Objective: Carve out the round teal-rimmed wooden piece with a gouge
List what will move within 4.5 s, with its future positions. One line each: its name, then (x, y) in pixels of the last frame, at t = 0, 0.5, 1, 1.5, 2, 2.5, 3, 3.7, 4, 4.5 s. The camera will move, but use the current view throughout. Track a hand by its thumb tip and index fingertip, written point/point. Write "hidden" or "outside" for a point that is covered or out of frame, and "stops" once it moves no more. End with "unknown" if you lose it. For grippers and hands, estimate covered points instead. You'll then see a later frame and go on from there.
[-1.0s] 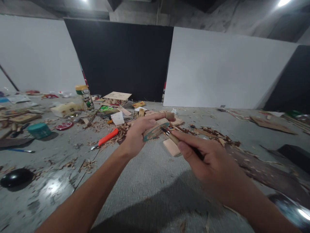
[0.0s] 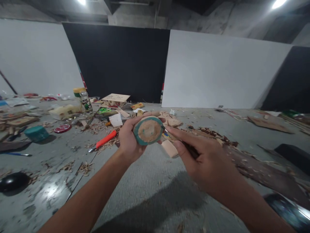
wooden-handled gouge: (177, 142) (175, 142) (168, 142) (168, 141) (170, 140) (167, 144) (169, 147) (168, 145) stops
left hand: (141, 116)/(157, 113) (143, 111)/(160, 111) (137, 113)/(154, 110) (137, 118)/(158, 105) (151, 109)/(175, 118) (150, 115)/(166, 121) (155, 120)/(168, 125) (149, 118)/(159, 120) (149, 118)/(161, 121) (148, 119)/(162, 121)
right hand: (177, 142)/(166, 127) (178, 144)/(165, 132) (170, 146)/(157, 134) (169, 143)/(158, 130) (171, 144)/(159, 130) (170, 148)/(155, 135) (172, 150)/(157, 137) (165, 145)/(155, 134) (166, 146)/(155, 134) (169, 144)/(156, 134)

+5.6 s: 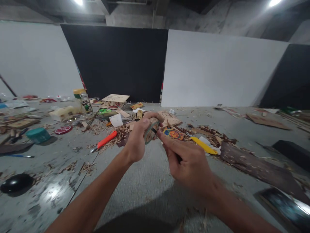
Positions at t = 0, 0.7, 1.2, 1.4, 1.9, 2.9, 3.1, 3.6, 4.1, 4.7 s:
wooden-handled gouge: (165, 142) (169, 139) (171, 143) (170, 142) (173, 139) (174, 142) (172, 142) (169, 138) (172, 137) (174, 140)
left hand: (151, 119)/(162, 121) (149, 117)/(164, 118) (155, 121)/(166, 121) (154, 120)/(165, 121) (144, 115)/(159, 116) (150, 118)/(167, 123) (150, 118)/(165, 119) (148, 117)/(161, 118) (143, 112)/(157, 115) (144, 117)/(161, 114)
right hand: (167, 148)/(155, 134) (167, 143)/(157, 131) (171, 146)/(160, 135) (169, 146)/(158, 133) (171, 136)/(159, 124) (174, 147)/(160, 135) (171, 146)/(159, 132) (167, 139)/(158, 129) (173, 137)/(162, 126) (174, 146)/(160, 131)

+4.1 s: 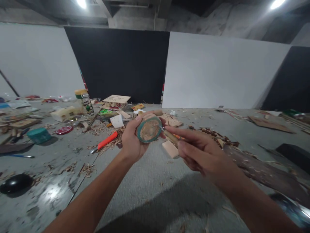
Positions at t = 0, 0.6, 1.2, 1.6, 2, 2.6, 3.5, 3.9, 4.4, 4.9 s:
left hand: (144, 114)/(159, 117) (146, 119)/(163, 116) (142, 120)/(158, 117) (146, 122)/(161, 121) (145, 123)/(160, 121) (148, 124)/(160, 122) (147, 120)/(161, 116) (148, 121)/(161, 116) (137, 114)/(152, 111) (141, 111)/(157, 108)
right hand: (175, 140)/(164, 128) (176, 149)/(161, 133) (174, 148)/(161, 132) (174, 146)/(161, 132) (174, 146)/(162, 132) (168, 146)/(157, 132) (171, 147)/(159, 132) (171, 139)/(160, 130) (168, 144)/(159, 131) (171, 142)/(161, 129)

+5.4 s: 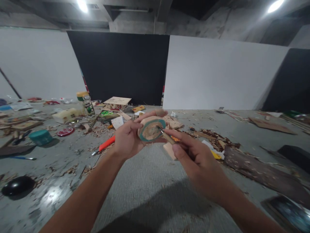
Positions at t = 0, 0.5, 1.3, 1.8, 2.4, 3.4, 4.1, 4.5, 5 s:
left hand: (144, 123)/(162, 113) (151, 125)/(168, 116) (152, 120)/(164, 117) (155, 123)/(165, 121) (153, 123)/(163, 120) (150, 119)/(166, 115) (156, 119)/(165, 119) (154, 119)/(162, 118) (150, 116)/(165, 116)
right hand: (172, 144)/(162, 131) (171, 149)/(159, 134) (172, 151)/(158, 136) (171, 153)/(158, 136) (166, 149)/(156, 136) (175, 147)/(163, 132) (172, 148)/(160, 134) (169, 146)/(159, 133) (177, 144)/(165, 132)

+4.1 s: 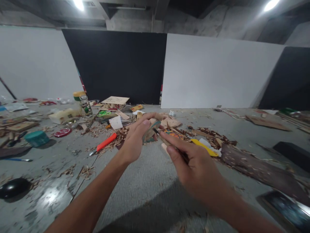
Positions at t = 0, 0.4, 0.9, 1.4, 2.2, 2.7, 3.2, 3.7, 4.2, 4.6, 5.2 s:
round teal-rimmed wooden piece: (151, 129) (151, 130) (151, 130) (152, 132) (161, 139) (165, 142) (159, 138) (154, 127) (145, 123) (145, 121) (145, 124)
wooden-handled gouge: (170, 143) (169, 142) (174, 140) (174, 142) (185, 128) (183, 134) (190, 127) (179, 127) (174, 138) (173, 141) (173, 141)
left hand: (152, 118)/(162, 118) (151, 118)/(159, 117) (147, 115)/(162, 115) (148, 122)/(165, 114) (159, 126)/(172, 124) (165, 130)/(176, 126) (155, 124)/(170, 121) (144, 113)/(160, 112) (137, 111)/(151, 109) (136, 109)/(150, 106) (137, 110)/(152, 109)
right hand: (169, 147)/(157, 133) (166, 145)/(156, 132) (174, 143)/(162, 131) (173, 144)/(160, 132) (173, 136)/(177, 139) (177, 137)/(175, 140) (184, 131)/(185, 135) (181, 134)/(175, 127) (176, 141)/(165, 134) (173, 145)/(161, 134) (174, 145)/(164, 137)

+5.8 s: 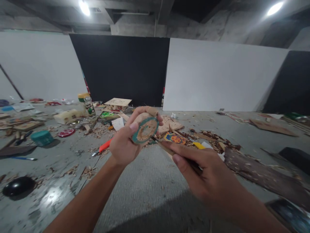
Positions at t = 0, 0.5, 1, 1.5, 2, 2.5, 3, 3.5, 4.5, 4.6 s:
round teal-rimmed wooden piece: (145, 129) (143, 129) (144, 130) (145, 130) (138, 128) (141, 130) (140, 130) (138, 128) (143, 132) (142, 132)
wooden-handled gouge: (170, 151) (170, 154) (167, 154) (165, 156) (169, 139) (168, 152) (164, 150) (166, 145) (166, 155) (164, 156)
left hand: (140, 122)/(152, 116) (137, 120)/(153, 113) (143, 124)/(155, 117) (142, 120)/(155, 119) (127, 116)/(140, 111) (129, 120)/(149, 118) (131, 119)/(150, 116) (127, 115)/(146, 114) (136, 124)/(155, 117) (137, 123)/(155, 118)
right hand: (174, 157)/(157, 143) (172, 162)/(154, 145) (169, 161)/(153, 147) (164, 160)/(150, 144) (172, 142)/(161, 134) (171, 156)/(156, 144) (166, 152)/(152, 142) (170, 144)/(157, 139) (170, 159)/(153, 145) (168, 159)/(152, 146)

